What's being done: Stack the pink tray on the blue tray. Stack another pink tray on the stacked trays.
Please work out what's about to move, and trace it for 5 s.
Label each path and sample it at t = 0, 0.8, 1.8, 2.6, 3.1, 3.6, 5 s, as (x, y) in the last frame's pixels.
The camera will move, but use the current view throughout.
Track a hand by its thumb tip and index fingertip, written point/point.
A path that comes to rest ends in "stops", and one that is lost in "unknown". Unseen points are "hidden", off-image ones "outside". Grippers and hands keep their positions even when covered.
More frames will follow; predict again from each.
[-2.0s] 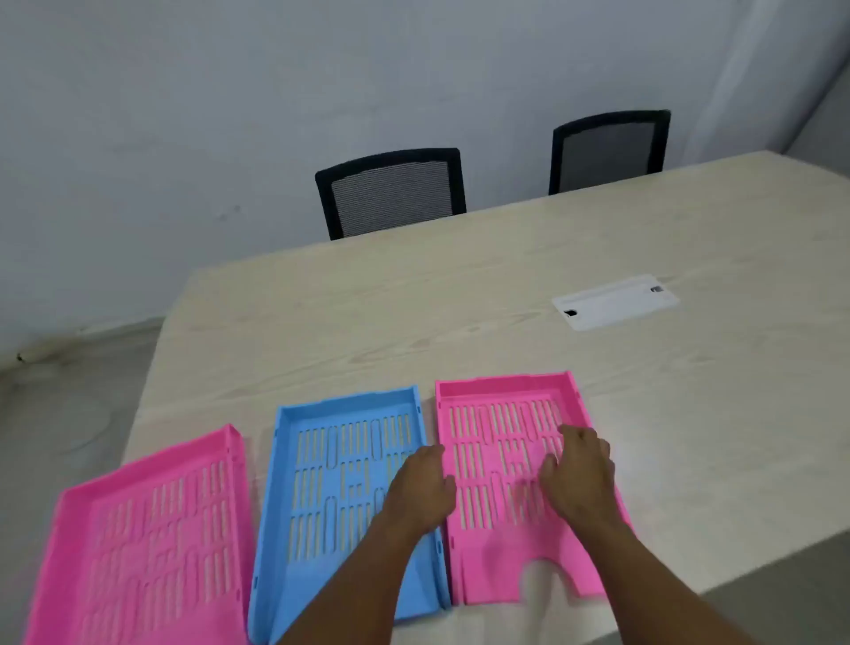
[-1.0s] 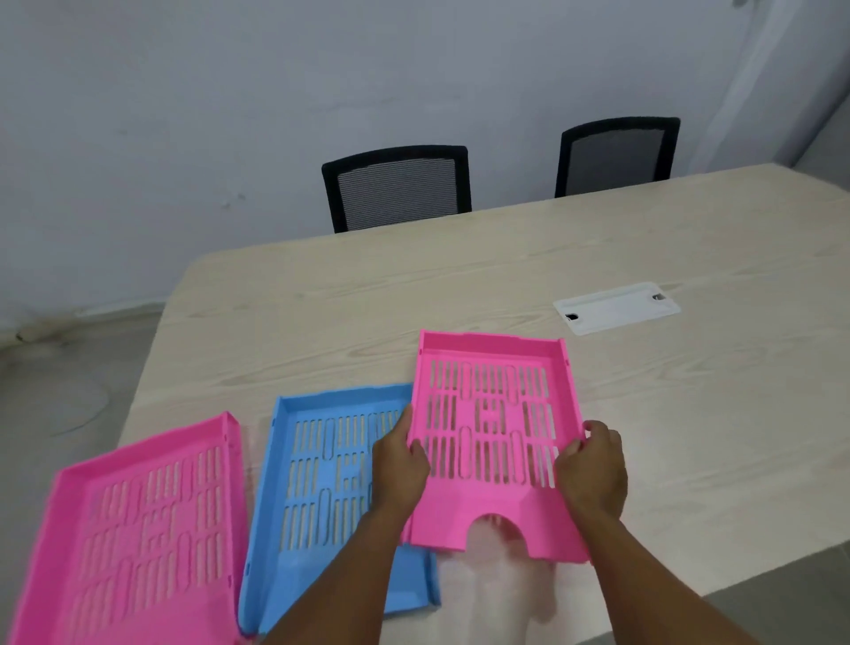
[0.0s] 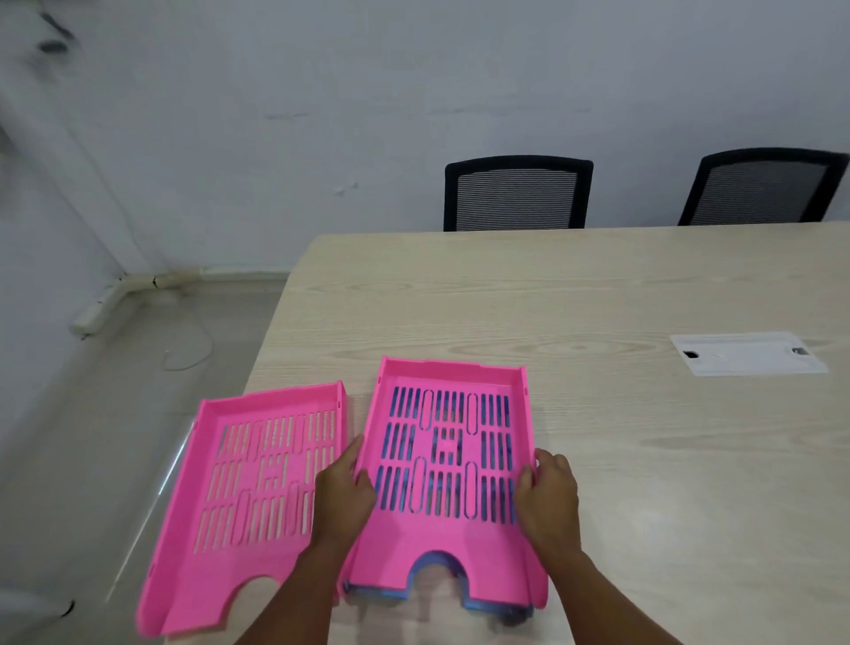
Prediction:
pink slotted plastic tray: (446, 469) (451, 460) (476, 440) stops
pink slotted plastic tray: (262, 495) (262, 495) (262, 495) (265, 494) (252, 449) (403, 423) (459, 433)
left hand: (360, 479)/(359, 436) (376, 478)/(369, 448) (295, 472)/(293, 449) (176, 549)/(146, 525) (138, 517)/(128, 483) (312, 476)/(302, 440) (381, 459)/(385, 435)
right hand: (532, 466)/(524, 471) (537, 469)/(527, 461) (419, 440)/(421, 418) (322, 510)/(334, 496) (333, 450)/(330, 441) (493, 436)/(494, 414) (548, 437)/(535, 423)

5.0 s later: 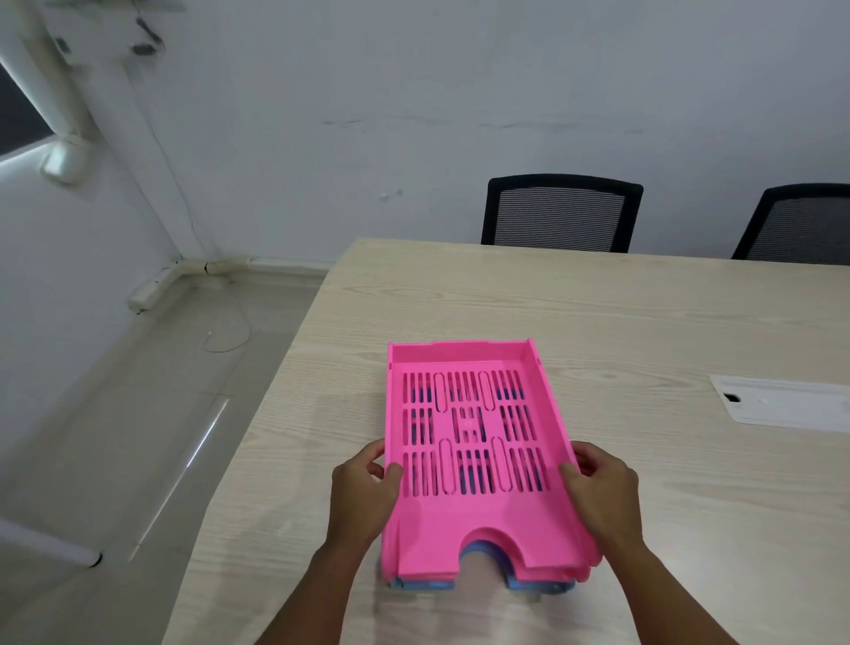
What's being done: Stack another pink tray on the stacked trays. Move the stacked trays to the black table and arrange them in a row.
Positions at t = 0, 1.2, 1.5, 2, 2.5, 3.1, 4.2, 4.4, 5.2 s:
pink slotted plastic tray: (478, 476) (478, 476) (478, 476) (478, 476) hidden hidden (476, 459) (475, 467) (296, 551)
blue slotted plastic tray: (477, 484) (477, 484) (477, 484) (477, 484) (477, 484) (477, 484) (474, 473) (473, 480) (307, 557)
pink slotted plastic tray: (473, 448) (476, 448) (479, 450) (473, 447) (470, 453) (478, 450) (476, 440) (474, 447) (286, 530)
left hand: (393, 463)/(399, 441) (394, 458)/(400, 437) (397, 464)/(401, 444) (392, 459)/(397, 440) (385, 461)/(392, 440) (394, 458)/(396, 440) (415, 417)/(420, 424) (412, 431)/(415, 438) (198, 570)/(222, 561)
right hand: (564, 465)/(552, 448) (567, 463)/(560, 453) (571, 457)/(563, 451) (568, 456)/(557, 452) (562, 464)/(552, 464) (566, 454)/(559, 453) (545, 424)/(524, 437) (542, 432)/(520, 444) (352, 474)/(341, 491)

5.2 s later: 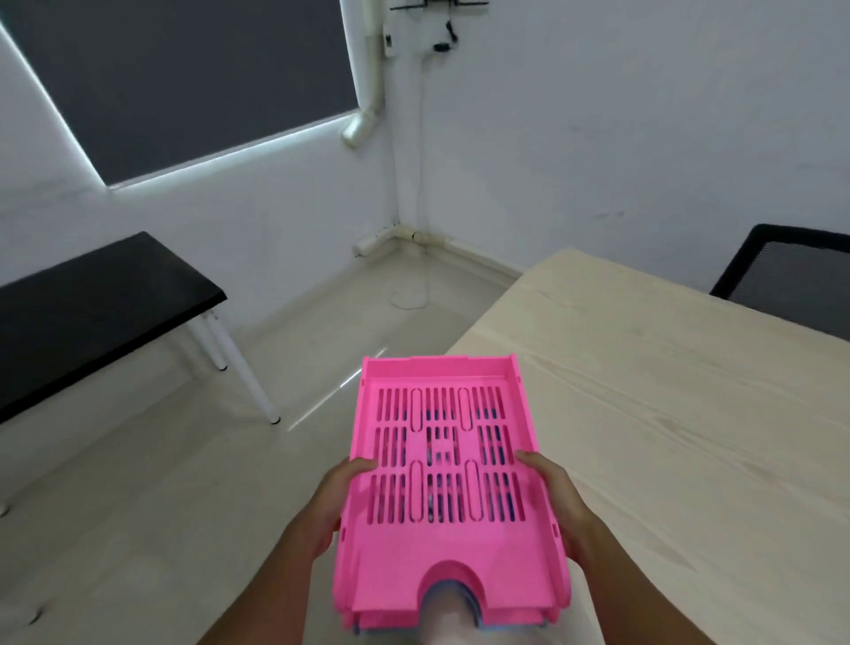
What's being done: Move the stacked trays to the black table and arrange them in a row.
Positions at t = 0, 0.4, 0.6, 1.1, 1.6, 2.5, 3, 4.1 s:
pink slotted plastic tray: (445, 495) (276, 456) (193, 446) (74, 389) (12, 357) outside stops
blue slotted plastic tray: (445, 505) (280, 465) (201, 455) (87, 399) (28, 368) outside stops
pink slotted plastic tray: (444, 473) (285, 440) (203, 431) (79, 381) (16, 353) outside outside (131, 286)
left hand: (375, 464)/(388, 468) (188, 446)/(211, 449) (89, 449)/(119, 451) outside outside outside outside (69, 280)/(69, 272)
right hand: (513, 458)/(492, 468) (326, 401)/(317, 420) (233, 389)/(231, 410) (104, 325)/(96, 343) (29, 295)/(34, 313) outside outside (148, 244)/(140, 242)

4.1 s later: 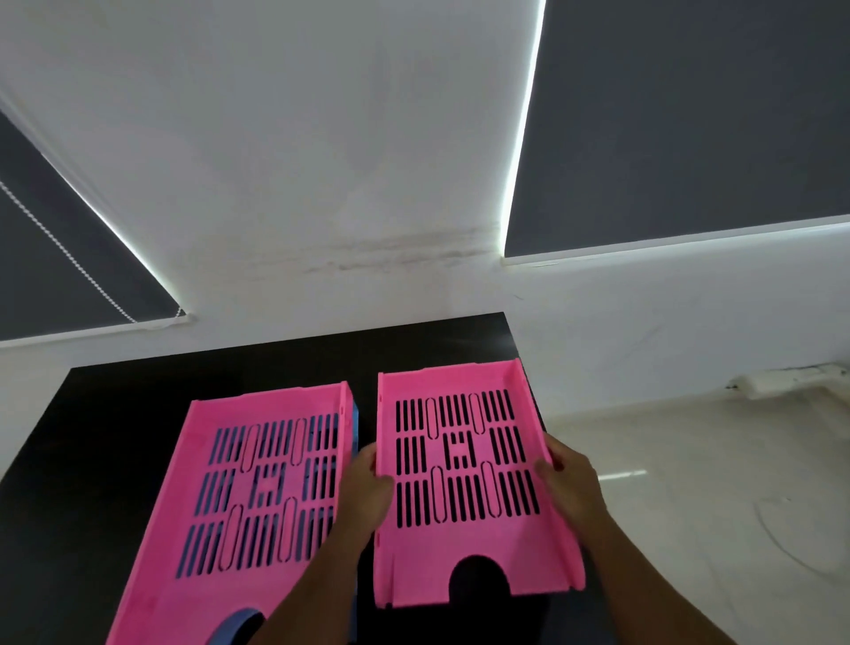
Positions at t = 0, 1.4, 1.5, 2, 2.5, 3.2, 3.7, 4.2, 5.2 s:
pink slotted plastic tray: (259, 512) (259, 512) (259, 512) (235, 505) (85, 516) (45, 551) (55, 553) (53, 552) (100, 534)
blue slotted plastic tray: (266, 521) (266, 521) (266, 521) (266, 521) (266, 521) (266, 521) (266, 521) (266, 521) (282, 514)
left hand: (395, 477)/(401, 449) (226, 455)/(233, 429) (186, 471)/(188, 443) (148, 496)/(166, 494) outside/(11, 522) outside outside (91, 525)/(84, 498) (195, 525)/(183, 495)
right hand: (536, 456)/(522, 435) (370, 455)/(380, 434) (343, 467)/(353, 445) (323, 485)/(321, 476) (177, 482)/(165, 475) (135, 510)/(133, 497) (143, 511)/(137, 502) (215, 481)/(231, 461) (349, 513)/(360, 513)

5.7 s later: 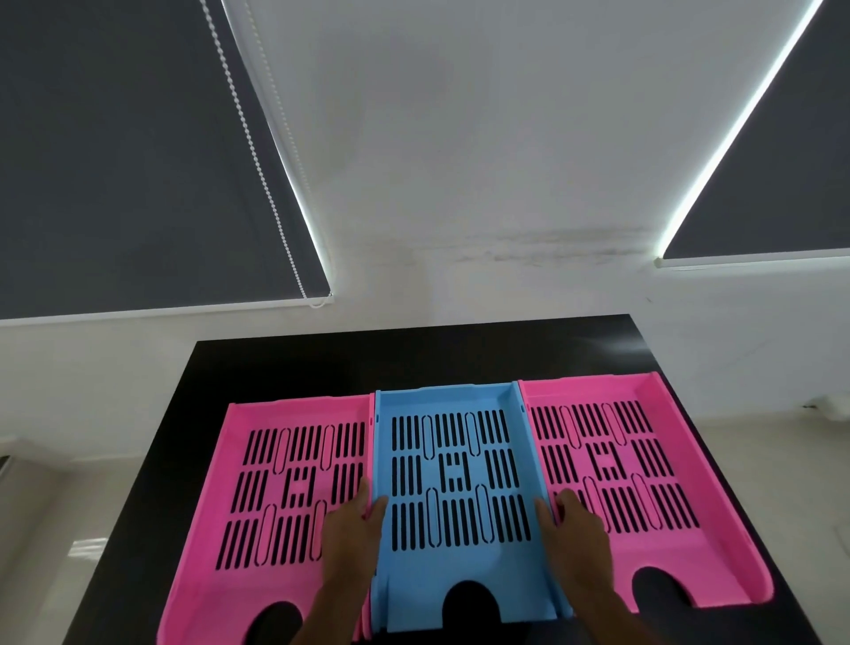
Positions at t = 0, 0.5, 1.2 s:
pink slotted plastic tray: (292, 508) (293, 500) (303, 444)
blue slotted plastic tray: (458, 495) (458, 487) (451, 437)
pink slotted plastic tray: (616, 481) (615, 473) (595, 428)
left hand: (388, 503)/(375, 485) (387, 499)/(375, 476) (385, 441)/(371, 423)
right hand: (539, 503)/(545, 520) (536, 496)/(540, 502) (523, 441)/(526, 445)

